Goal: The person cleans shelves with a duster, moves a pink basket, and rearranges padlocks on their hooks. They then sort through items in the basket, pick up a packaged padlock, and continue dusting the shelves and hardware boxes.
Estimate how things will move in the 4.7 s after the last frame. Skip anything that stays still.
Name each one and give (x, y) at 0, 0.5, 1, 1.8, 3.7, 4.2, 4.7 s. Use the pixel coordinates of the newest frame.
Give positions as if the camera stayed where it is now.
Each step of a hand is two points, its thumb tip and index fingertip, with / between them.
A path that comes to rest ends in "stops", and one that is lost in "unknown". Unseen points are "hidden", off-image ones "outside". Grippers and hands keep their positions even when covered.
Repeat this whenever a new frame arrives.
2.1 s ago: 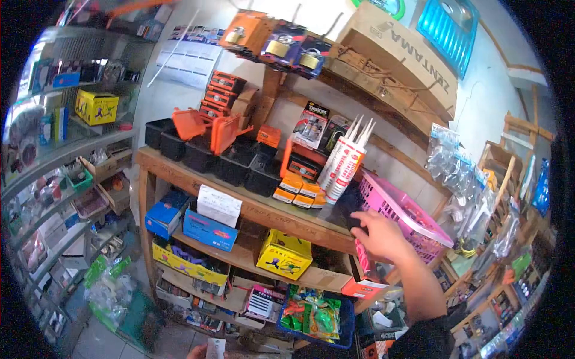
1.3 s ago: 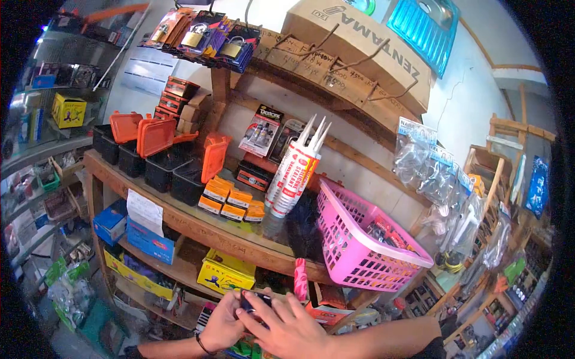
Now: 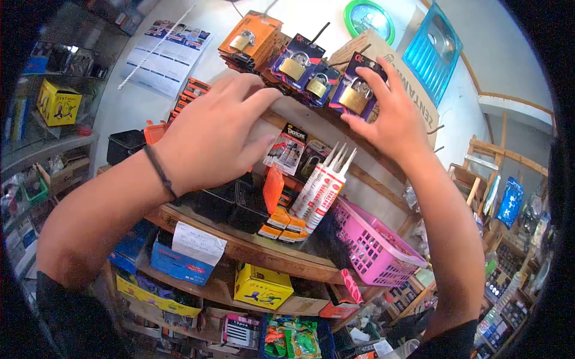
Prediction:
brass padlock on dark blue card: (358, 89) (364, 70) (360, 55) (334, 78) (302, 78) stops
left hand: (262, 138)/(275, 96) (313, 136)/(334, 96) (286, 177)/(290, 147) (273, 239)/(274, 214) unknown
right hand: (353, 116)/(364, 73) (360, 89)/(369, 52) (352, 74)/(364, 39) (330, 100)/(336, 57) unknown

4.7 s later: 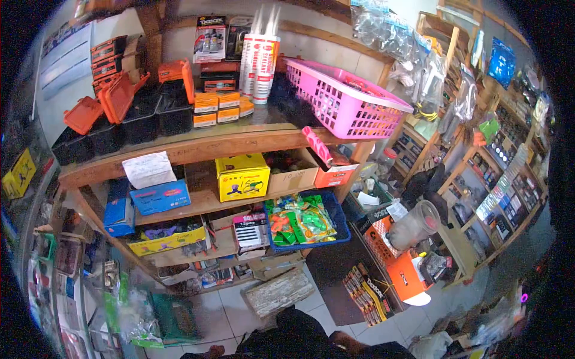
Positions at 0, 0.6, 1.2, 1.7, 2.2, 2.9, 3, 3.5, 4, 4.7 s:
left hand: outside (242, 357)/(237, 353) (250, 350)/(249, 346) (253, 342)/(254, 335) (255, 309)/(254, 307) (267, 254)/(263, 255) (265, 233)/(261, 234) (327, 95)/(322, 102) (349, 99)/(359, 103) (348, 101)/(345, 98)
right hand: (329, 337)/(326, 335) (343, 318)/(341, 314) (320, 317)/(321, 314) (307, 313)/(322, 299) (317, 277)/(323, 276) (409, 132)/(409, 131) (410, 110)/(410, 107) (371, 93)/(369, 88) (375, 99)/(376, 96) (375, 96)/(377, 95)

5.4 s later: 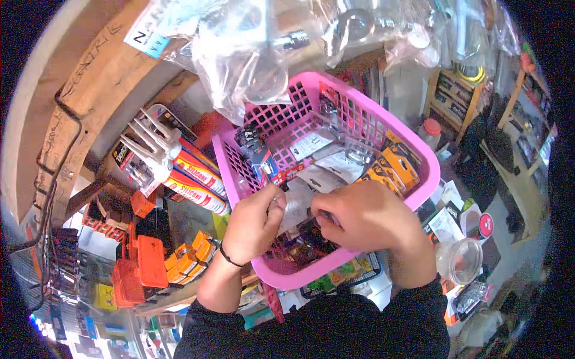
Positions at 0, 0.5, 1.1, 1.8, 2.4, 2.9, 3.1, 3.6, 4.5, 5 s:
black feather duster with pink handle: (271, 301) (271, 301) (271, 301) (271, 301) (271, 301) (271, 301) (271, 301) (271, 301) (315, 329) (303, 338)
brass padlock on dark blue card: (296, 206) (282, 205) (296, 215) (302, 211) (413, 250) (318, 354) (285, 358) outside (281, 353) hidden
left hand: (277, 206)/(279, 202) (256, 198)/(265, 197) (259, 199)/(268, 177) (258, 206)/(264, 196) (248, 266)/(256, 257) (255, 357)/(261, 347) outside/(289, 352) outside (273, 350)/(284, 346) (287, 336)/(300, 326)
right hand: (326, 225)/(329, 213) (314, 237)/(306, 192) (325, 241)/(307, 191) (326, 247)/(314, 191) (389, 305)/(395, 211) (321, 354)/(306, 347) (291, 353)/(283, 358) (298, 300)/(285, 304) outside (337, 355)/(332, 349)

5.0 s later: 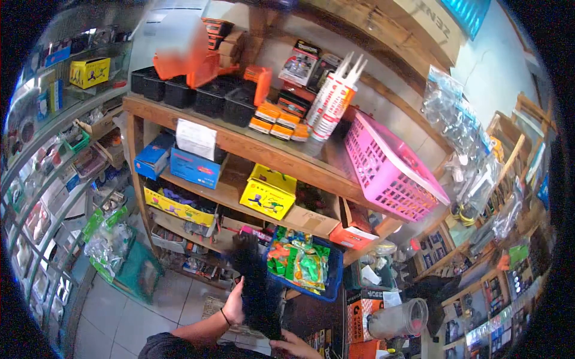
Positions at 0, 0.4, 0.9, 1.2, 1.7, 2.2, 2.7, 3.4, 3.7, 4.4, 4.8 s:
black feather duster with pink handle: (259, 292) (306, 296) (291, 288) (277, 300) (283, 297) (294, 294) (303, 293) (271, 302) (278, 299) (282, 299) (294, 299)
brass padlock on dark blue card: hidden hidden hidden (310, 258) (301, 262) (289, 276) (284, 275) hidden hidden hidden (275, 276)
left hand: (242, 278)/(262, 279) (295, 297)/(306, 295) (288, 250)/(314, 255) (301, 249)/(327, 259) (293, 250)/(315, 255) (292, 253)/(316, 258) (283, 252)/(307, 255) (287, 258)/(309, 261) (277, 254)/(307, 260) (279, 253)/(312, 260) (276, 255)/(307, 260)
right hand: (273, 342)/(266, 334) (319, 354)/(305, 345) (300, 330)/(291, 330) (300, 333)/(291, 333) (298, 342)/(288, 338) (299, 340)/(293, 344) (298, 340)/(294, 346) (292, 343)/(290, 352) (295, 342)/(291, 352) (295, 344)/(293, 356) (298, 345)/(294, 350)

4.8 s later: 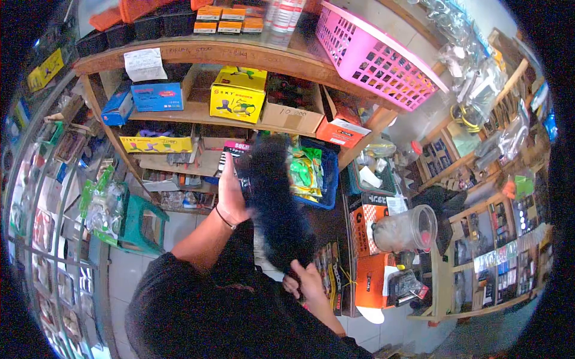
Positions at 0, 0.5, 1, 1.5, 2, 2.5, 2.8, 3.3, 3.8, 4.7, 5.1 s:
black feather duster with pink handle: (279, 206) (276, 213) (259, 216) (264, 216) (244, 226) (259, 214) (247, 219) (180, 187) (129, 181) (120, 186) (121, 187)
brass padlock on dark blue card: (243, 178) hidden hidden hidden (260, 173) hidden hidden hidden (93, 169) hidden hidden
left hand: (239, 152)/(278, 153) (246, 152)/(283, 153) (243, 156)/(279, 157) (253, 153)/(295, 158) (230, 158)/(276, 157) (246, 155)/(285, 157) (226, 153)/(274, 157) (145, 130)/(178, 127) (85, 151)/(100, 137) (85, 149)/(100, 137) (85, 153)/(100, 142)
right hand: (287, 264)/(285, 270) (289, 266)/(290, 278) (285, 271)/(286, 282) (294, 269)/(290, 279) (277, 274)/(272, 273) (279, 275)/(276, 272) (270, 276)/(263, 280) (188, 248)/(188, 261) (133, 227)/(136, 238) (129, 228)/(133, 240) (130, 234)/(136, 241)

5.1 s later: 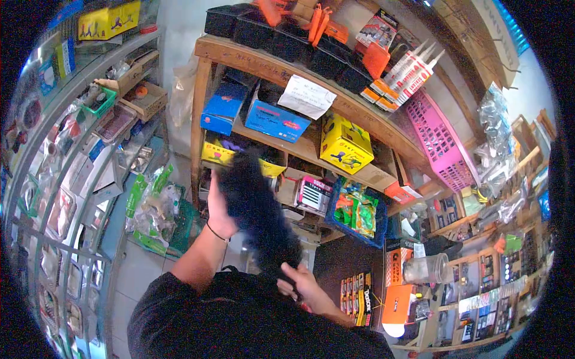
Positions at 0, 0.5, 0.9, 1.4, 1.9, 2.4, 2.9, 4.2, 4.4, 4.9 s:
black feather duster with pink handle: (259, 218) (254, 223) (277, 215) (337, 229) (370, 256) (374, 256) (367, 236) (240, 171) (223, 181) (237, 176)
brass padlock on dark blue card: hidden hidden (255, 209) hidden hidden hidden (364, 216) hidden hidden hidden
left hand: (220, 170)/(255, 167) (222, 175)/(263, 173) (241, 174)/(278, 171) (324, 182)/(355, 187) (371, 215)/(392, 217) (375, 216)/(394, 217) (361, 195)/(382, 200) (205, 133)/(230, 128) (200, 135)/(224, 129) unknown
right hand: (278, 269)/(276, 274) (285, 266)/(280, 276) (294, 266)/(290, 278) (347, 275)/(341, 282) (380, 290)/(374, 295) (382, 289)/(377, 297) (368, 277)/(362, 280) (265, 211)/(264, 228) (250, 223)/(246, 225) (261, 222)/(256, 231)

